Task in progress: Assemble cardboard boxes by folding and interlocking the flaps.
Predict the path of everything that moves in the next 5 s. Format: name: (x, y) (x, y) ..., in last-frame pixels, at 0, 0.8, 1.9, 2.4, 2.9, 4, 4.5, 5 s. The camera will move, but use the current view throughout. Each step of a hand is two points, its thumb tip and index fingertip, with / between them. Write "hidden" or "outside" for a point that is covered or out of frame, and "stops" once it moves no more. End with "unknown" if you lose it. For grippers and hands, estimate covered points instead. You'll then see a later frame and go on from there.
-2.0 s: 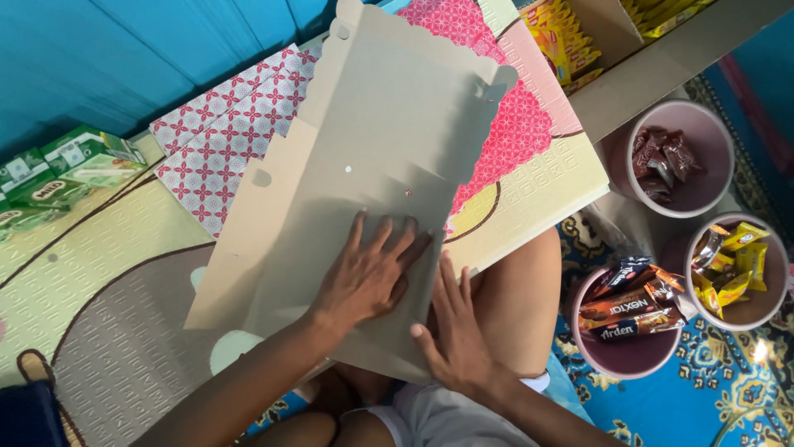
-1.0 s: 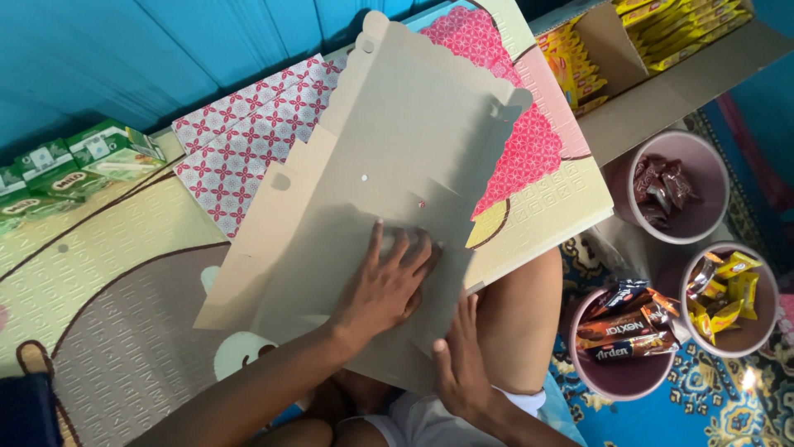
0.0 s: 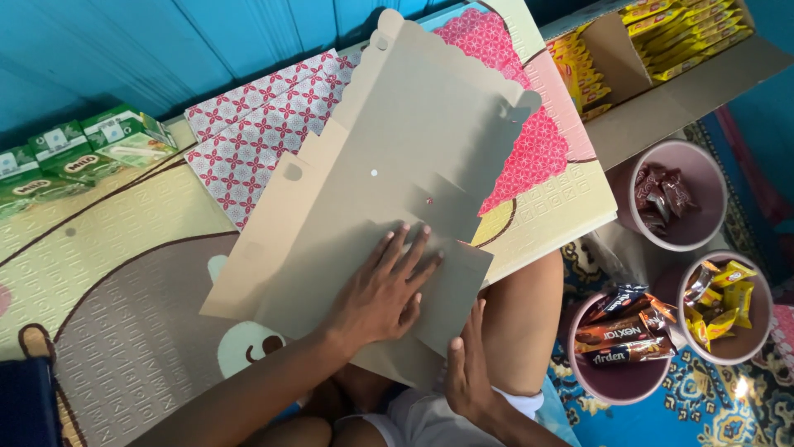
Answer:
die-cut cardboard box blank: (390, 205) (388, 204) (386, 203) (386, 204) (379, 195) (373, 198) stops
dark blue smartphone: (26, 407) (26, 407) (26, 407) (26, 407) (26, 407) (26, 407) outside outside
left hand: (417, 296)/(440, 253) (424, 288)/(440, 248) (420, 317)/(438, 264) (415, 315)/(434, 268) (410, 352)/(420, 275) (411, 356)/(410, 275) (107, 332)/(27, 326) (84, 376)/(7, 370)
right hand: (456, 340)/(461, 294) (429, 330)/(440, 278) (429, 331)/(440, 279) (431, 336)/(435, 285) (443, 337)/(445, 290) (427, 359)/(423, 313) unknown

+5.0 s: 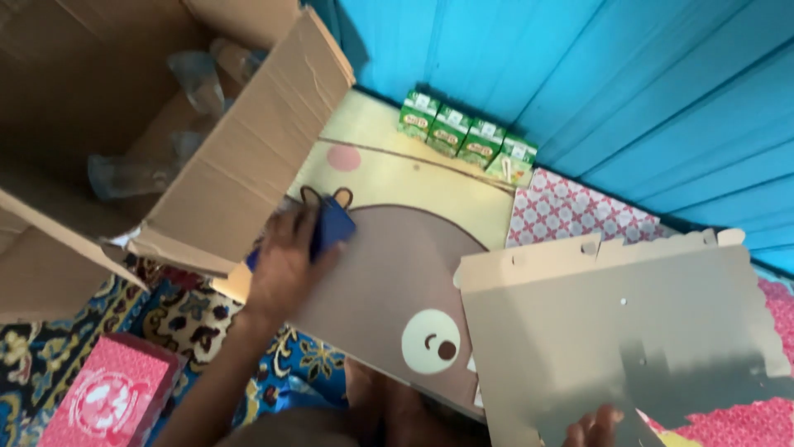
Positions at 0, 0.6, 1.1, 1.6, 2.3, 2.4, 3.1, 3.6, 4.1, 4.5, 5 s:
die-cut cardboard box blank: (608, 338) (608, 338) (608, 338) (608, 338) (608, 338) (608, 338) (608, 338) (608, 338) (595, 334) (589, 328) (609, 327)
dark blue smartphone: (310, 232) (499, 437) outside (489, 423) (318, 217) (315, 217) (299, 213) (292, 228) stops
left hand: (340, 246)/(313, 201) (447, 441)/(543, 353) (464, 445)/(560, 366) outside/(538, 348) (340, 223)/(310, 184) (338, 222)/(304, 182) (326, 216)/(292, 190) (477, 281)/(507, 273) outside/(533, 424) (498, 416)/(522, 392) (475, 365)/(503, 348)
right hand: (617, 426)/(618, 418) (557, 443)/(527, 388) outside/(499, 408) outside/(495, 395) outside outside outside outside outside/(556, 446) (549, 443)/(542, 419) (539, 395)/(521, 373)

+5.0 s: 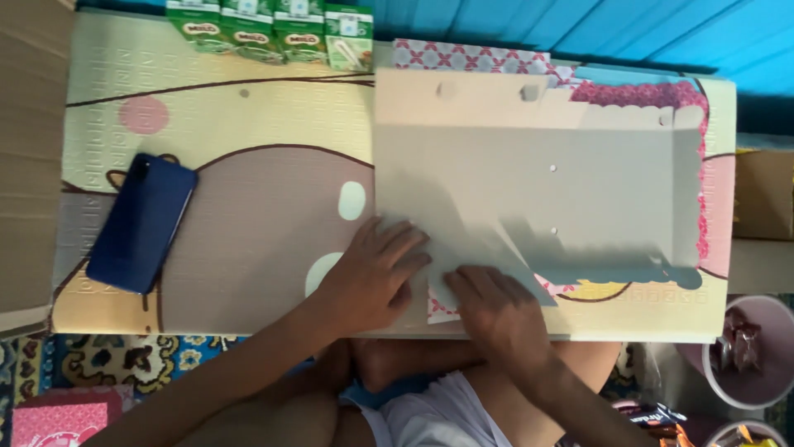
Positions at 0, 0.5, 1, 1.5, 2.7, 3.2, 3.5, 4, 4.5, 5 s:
die-cut cardboard box blank: (527, 196) (520, 184) stops
left hand: (405, 287)/(427, 260) (422, 261)/(420, 251) (426, 257)/(422, 248) (447, 259)/(423, 245) (450, 255)/(418, 243) (446, 255)/(414, 244) (446, 253)/(415, 246) (446, 254)/(414, 245) stops
right hand: (472, 294)/(448, 281) (449, 260)/(447, 260) (459, 265)/(465, 253) (468, 264)/(469, 249) (492, 268)/(496, 244) (501, 268)/(508, 242) (501, 266)/(506, 241) (493, 265)/(491, 237) (472, 268)/(476, 232) (464, 264)/(468, 228)

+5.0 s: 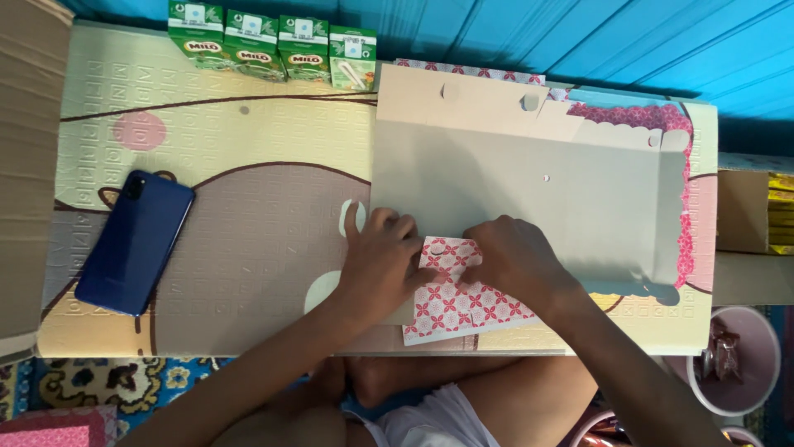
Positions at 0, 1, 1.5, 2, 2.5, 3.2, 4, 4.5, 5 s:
die-cut cardboard box blank: (521, 199) (519, 199) (519, 200) (520, 199) (523, 199) (524, 198) (525, 202) (545, 247) (580, 249)
left hand: (440, 274)/(414, 260) (436, 260)/(418, 257) (427, 257)/(418, 253) (431, 253)/(419, 253) (435, 252)/(418, 255) (434, 253)/(415, 256) (428, 263)/(412, 261) (457, 399)/(506, 358) (518, 361)/(554, 327)
right hand: (464, 282)/(467, 246) (433, 283)/(448, 247) (418, 277)/(440, 250) (432, 284)/(449, 242) (451, 282)/(464, 240) (491, 280)/(495, 233) (565, 266)/(569, 233) (557, 394)/(571, 363) (538, 391)/(570, 340)

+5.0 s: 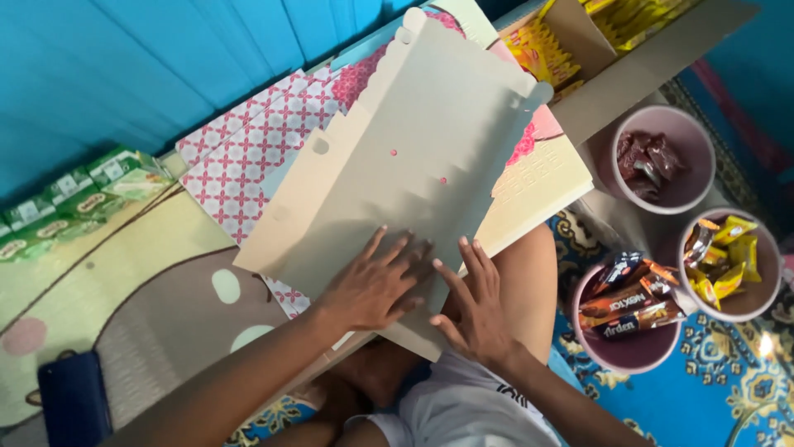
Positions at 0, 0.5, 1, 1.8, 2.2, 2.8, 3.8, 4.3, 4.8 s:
left hand: (423, 303)/(437, 257) (440, 261)/(459, 218) (437, 254)/(457, 220) (438, 258)/(457, 217) (440, 265)/(460, 220) (431, 267)/(457, 222) (437, 258)/(458, 218) (439, 274)/(453, 217) (435, 258)/(457, 223)
right hand: (432, 321)/(436, 264) (452, 342)/(470, 283) (434, 335)/(438, 269) (449, 355)/(473, 292) (401, 328)/(402, 260) (392, 333)/(395, 263) (453, 360)/(468, 300) (417, 326)/(421, 253) (456, 279)/(471, 207)

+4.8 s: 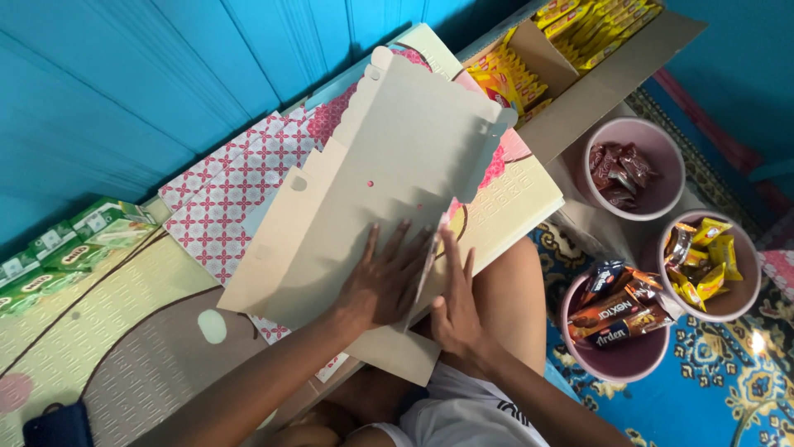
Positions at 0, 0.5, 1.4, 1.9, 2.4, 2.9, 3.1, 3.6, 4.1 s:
die-cut cardboard box blank: (382, 211) (378, 213) (423, 287) (309, 343) (276, 329) (272, 324) (276, 321) stops
left hand: (420, 283)/(439, 248) (421, 282)/(435, 243) (412, 346)/(412, 315) (353, 340)/(325, 287) (322, 311)/(288, 279) (352, 305)/(280, 251) (354, 302)/(286, 245) (347, 304)/(283, 245) (334, 283)/(305, 235)
right hand: (438, 304)/(449, 232) (413, 315)/(468, 258) (544, 238)/(509, 210) (314, 223)/(266, 226) (273, 240)/(245, 224) (250, 249)/(239, 242) (257, 237)/(249, 236) (280, 219)/(270, 216) (294, 220)/(287, 221)

